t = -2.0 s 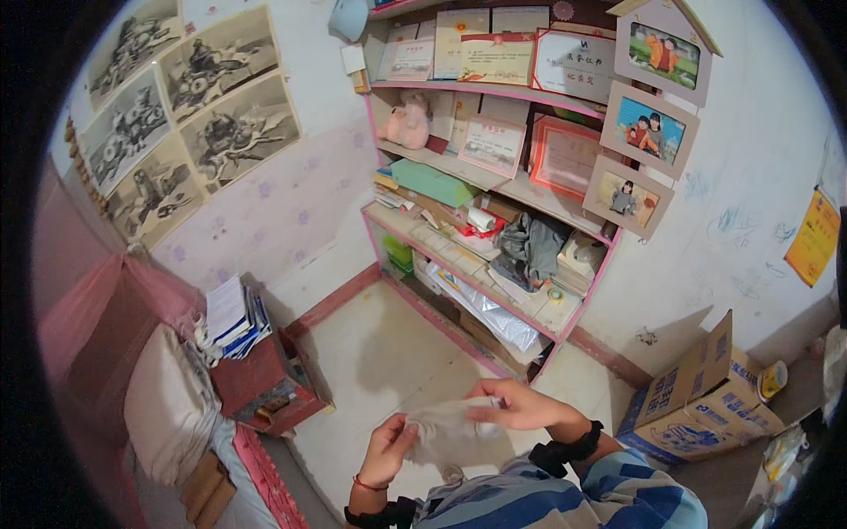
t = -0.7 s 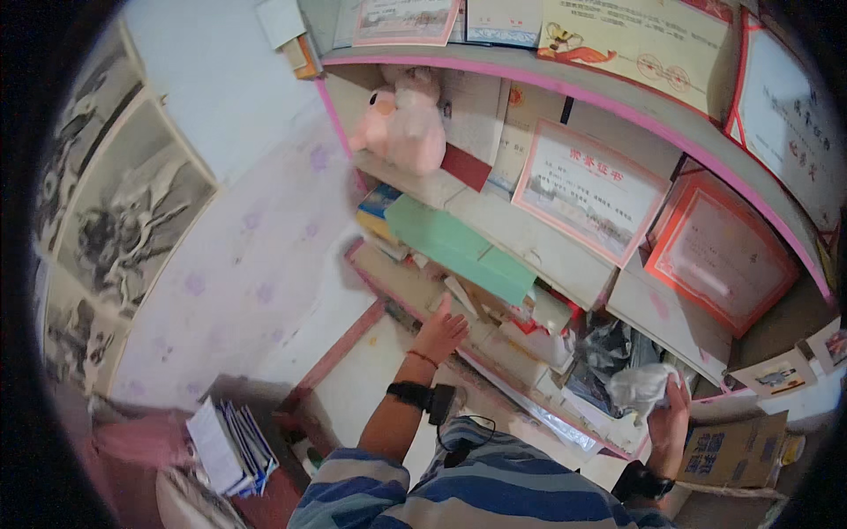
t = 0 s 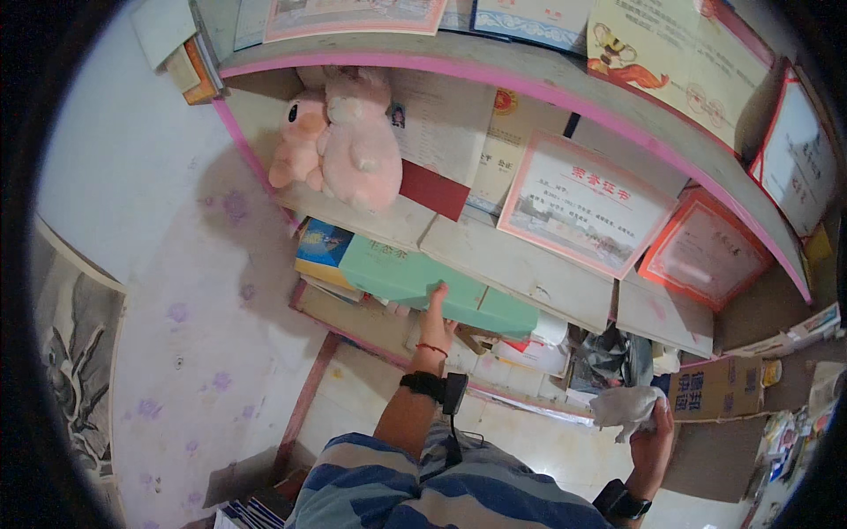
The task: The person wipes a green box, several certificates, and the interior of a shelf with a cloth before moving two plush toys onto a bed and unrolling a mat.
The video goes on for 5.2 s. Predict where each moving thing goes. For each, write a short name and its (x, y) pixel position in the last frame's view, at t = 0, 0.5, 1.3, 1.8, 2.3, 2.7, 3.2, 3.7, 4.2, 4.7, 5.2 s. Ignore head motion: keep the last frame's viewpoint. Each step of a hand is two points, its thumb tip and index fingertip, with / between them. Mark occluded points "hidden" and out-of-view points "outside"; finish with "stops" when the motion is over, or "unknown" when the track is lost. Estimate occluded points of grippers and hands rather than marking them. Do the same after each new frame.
white wiping cloth: (625, 409) (640, 445) (634, 444) (541, 369) (523, 354) (521, 371) (510, 378) (516, 384) (516, 388) (511, 391) (547, 382)
green tea gift box: (439, 287) (439, 287) (437, 289) (446, 285) (448, 286) (445, 296) (439, 298) (442, 311) (439, 312) (442, 312) (449, 327)
left hand: (442, 286)/(445, 286) (437, 287)/(440, 288) (427, 288)/(431, 290) (339, 259)/(346, 263) (361, 248)/(375, 253) (361, 274)/(374, 272) (360, 278)/(368, 264) (358, 284)/(368, 278) (359, 289)/(369, 287) (345, 286)/(360, 289) (374, 354)/(386, 350)
right hand: (664, 403)/(654, 392) (674, 440)/(668, 433) (666, 440)/(657, 428) (571, 340)/(552, 338) (548, 320)/(535, 319) (546, 340)/(534, 338) (539, 350)/(524, 350) (542, 358)/(528, 356) (536, 360)/(523, 357) (531, 363)/(517, 357) (569, 357)/(556, 351)

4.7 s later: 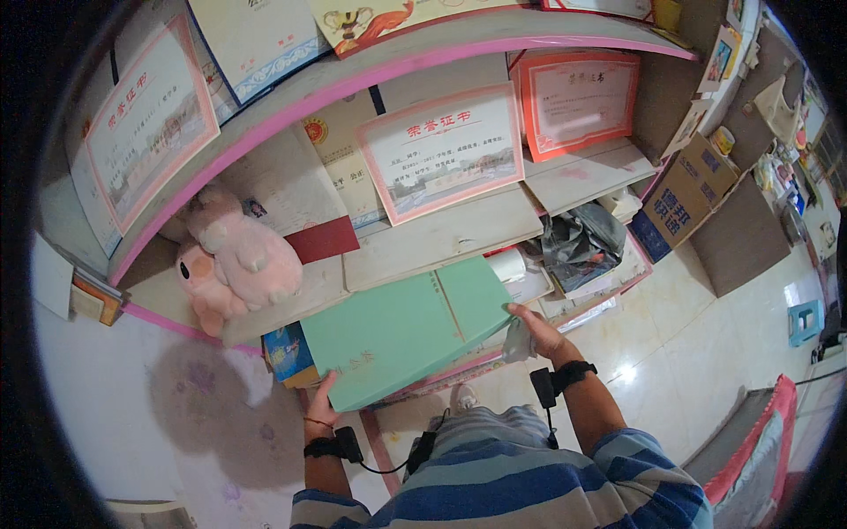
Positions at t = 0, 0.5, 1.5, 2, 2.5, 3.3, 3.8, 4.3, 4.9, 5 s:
white wiping cloth: (517, 340) (540, 310) (560, 371) (593, 404) (588, 351) (592, 215) (489, 214) (416, 219) (383, 232) (385, 227)
green tea gift box: (410, 328) (425, 334) (431, 363) (447, 409) (445, 325) (441, 284) (431, 290) (440, 288) stops
left hand: (326, 371)/(340, 363) (390, 403)/(398, 392) (382, 438)/(384, 428) (403, 508)/(391, 484) (362, 424)/(365, 405) (347, 352)/(368, 340) (352, 359)/(372, 348) stops
right hand: (511, 306)/(500, 311) (538, 275)/(526, 280) (554, 346)/(541, 345) (592, 391)/(571, 373) (595, 322)/(575, 312) (592, 233)/(603, 189) (475, 272)/(459, 235) (430, 274)/(403, 239) (391, 279)/(378, 255) (406, 269)/(395, 251)

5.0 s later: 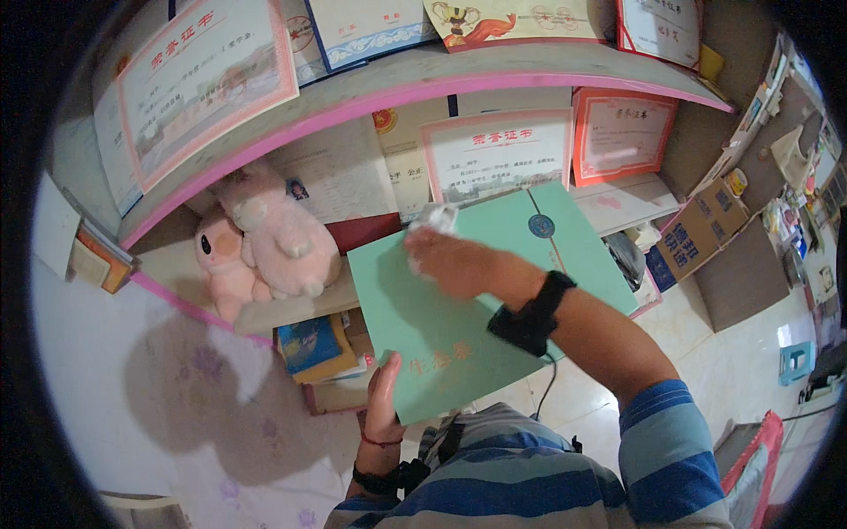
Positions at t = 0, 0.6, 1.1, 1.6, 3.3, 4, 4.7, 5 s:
white wiping cloth: (433, 227) (486, 209) (392, 241) (591, 239) (593, 275) (566, 277) (425, 216) (398, 281)
green tea gift box: (487, 298) (480, 299) (496, 297) (498, 289) (489, 292) (481, 303) (463, 300) (452, 304)
left hand: (395, 354)/(413, 347) (403, 352)/(419, 349) (405, 352)/(419, 347) (388, 350)/(402, 337) (381, 345)/(390, 330) (390, 340)/(409, 328) (443, 416)/(398, 341) (464, 413)/(392, 343)
right hand: (450, 272)/(439, 253) (464, 254)/(459, 244) (409, 273)/(396, 257) (596, 266)/(582, 238) (557, 345)/(559, 307) (562, 290)/(558, 263) (441, 246)/(414, 224) (437, 324)/(390, 299)

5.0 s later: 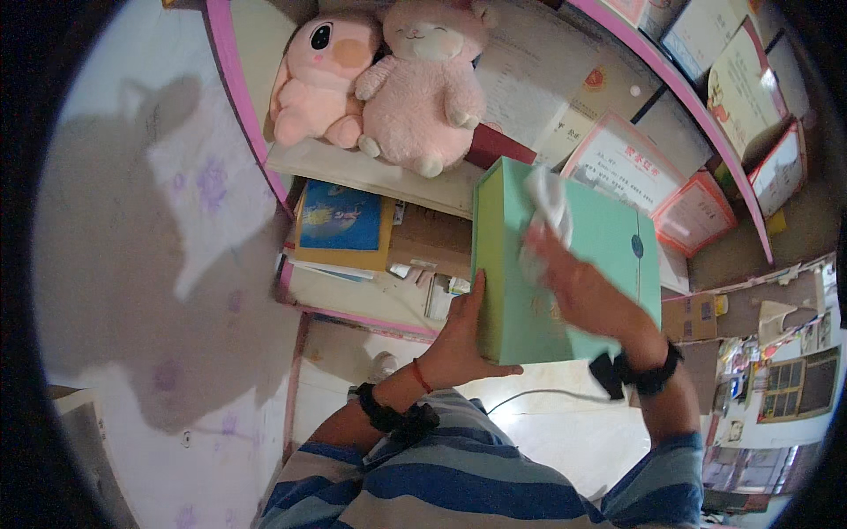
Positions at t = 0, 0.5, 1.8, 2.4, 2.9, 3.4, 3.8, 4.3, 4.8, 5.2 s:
white wiping cloth: (547, 218) (516, 154) (519, 279) (554, 278) (655, 300) (543, 240) (642, 307) (654, 244) (642, 210) (635, 282)
green tea gift box: (566, 264) (567, 269) (584, 266) (576, 270) (567, 262) (574, 262) (561, 261) (539, 261) (533, 265) (549, 262)
left hand: (516, 371)/(475, 270) (523, 368)/(487, 268) (498, 350)/(486, 280) (492, 338)/(481, 293) (487, 342)/(478, 300) (487, 331)/(477, 292) (469, 304)/(462, 285) (451, 303)/(441, 276) (450, 296)/(443, 274) (466, 302)/(459, 284)
right hand: (554, 276)/(533, 229) (529, 175)/(508, 145) (522, 354)/(502, 318) (538, 359)/(539, 320) (633, 341)/(637, 315) (536, 312)/(542, 274) (626, 357)/(634, 329) (649, 282)/(650, 257) (640, 229)/(634, 209) (633, 338)/(630, 310)

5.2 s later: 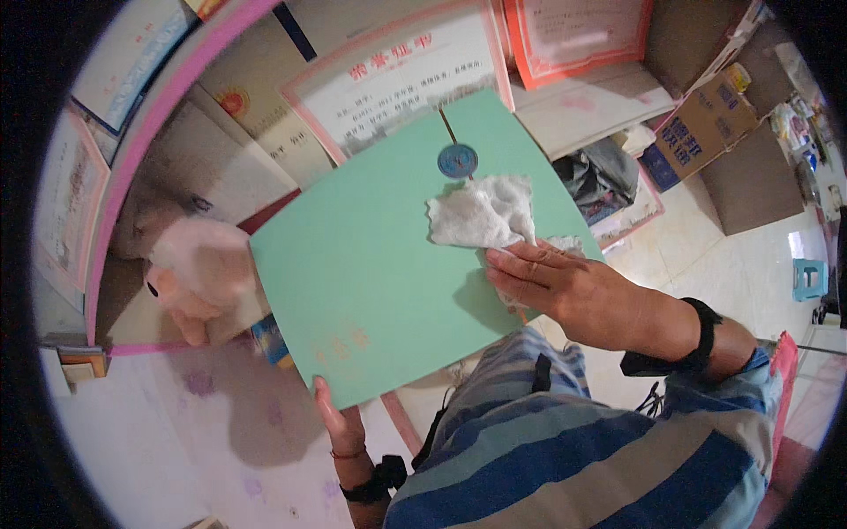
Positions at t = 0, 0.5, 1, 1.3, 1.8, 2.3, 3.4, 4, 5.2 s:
white wiping cloth: (487, 218) (444, 99) (276, 219) (456, 110) (314, 222) (271, 228) (469, 228) (497, 186) hidden
green tea gift box: (413, 249) (397, 257) (394, 258) (378, 271) (377, 270) (390, 268) (401, 253) (400, 248) (521, 349)
left hand: (317, 380)/(329, 351) (334, 371)/(344, 350) (340, 365)/(350, 350) (338, 366)/(347, 348) (351, 363)/(343, 338) (354, 359)/(349, 331) (307, 374)/(328, 342) (298, 374)/(315, 346) (424, 416)/(431, 384)
right hand: (542, 293)/(500, 266) (452, 137)/(426, 115) (305, 251)/(281, 232) (462, 141)/(454, 128) (351, 272)/(319, 250) (300, 273)/(273, 252) (515, 311)/(481, 276) (512, 269)/(502, 228) (655, 397)/(656, 377)

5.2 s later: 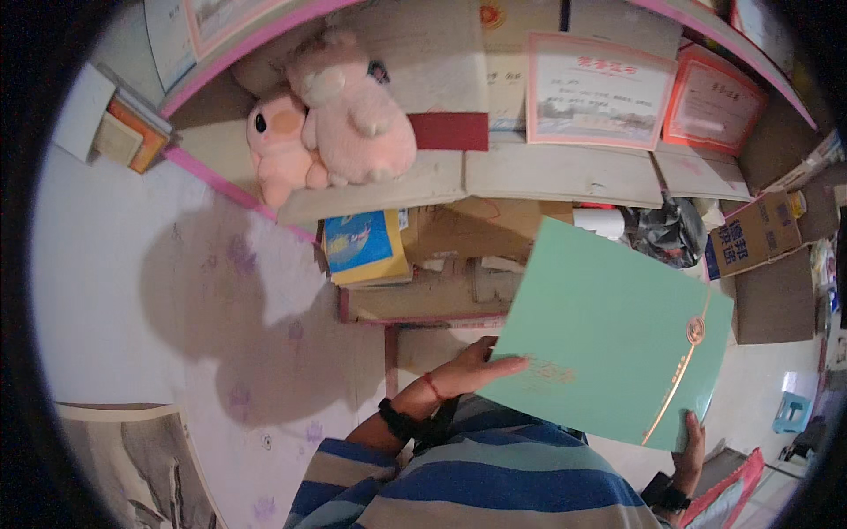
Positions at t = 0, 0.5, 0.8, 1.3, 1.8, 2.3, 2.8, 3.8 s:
white wiping cloth: hidden hidden hidden hidden hidden (579, 228) (574, 256) (622, 446)
green tea gift box: (611, 333) (551, 343) (508, 321) (483, 281) (492, 258) (482, 240) (487, 227) (489, 226)
left hand: (524, 363)/(524, 341) (459, 360)/(467, 353) (419, 349)/(428, 343) (386, 298)/(402, 295) (371, 273)/(386, 266) (381, 262)/(371, 257) (393, 252)/(373, 250) (471, 449)/(477, 430)
right hand: (684, 420)/(684, 408) (639, 417)/(635, 404) (617, 384)/(617, 368) (584, 325)/(582, 314) (583, 255)/(570, 255) (591, 232)/(580, 232) (579, 241)/(571, 237) (620, 475)/(618, 463)

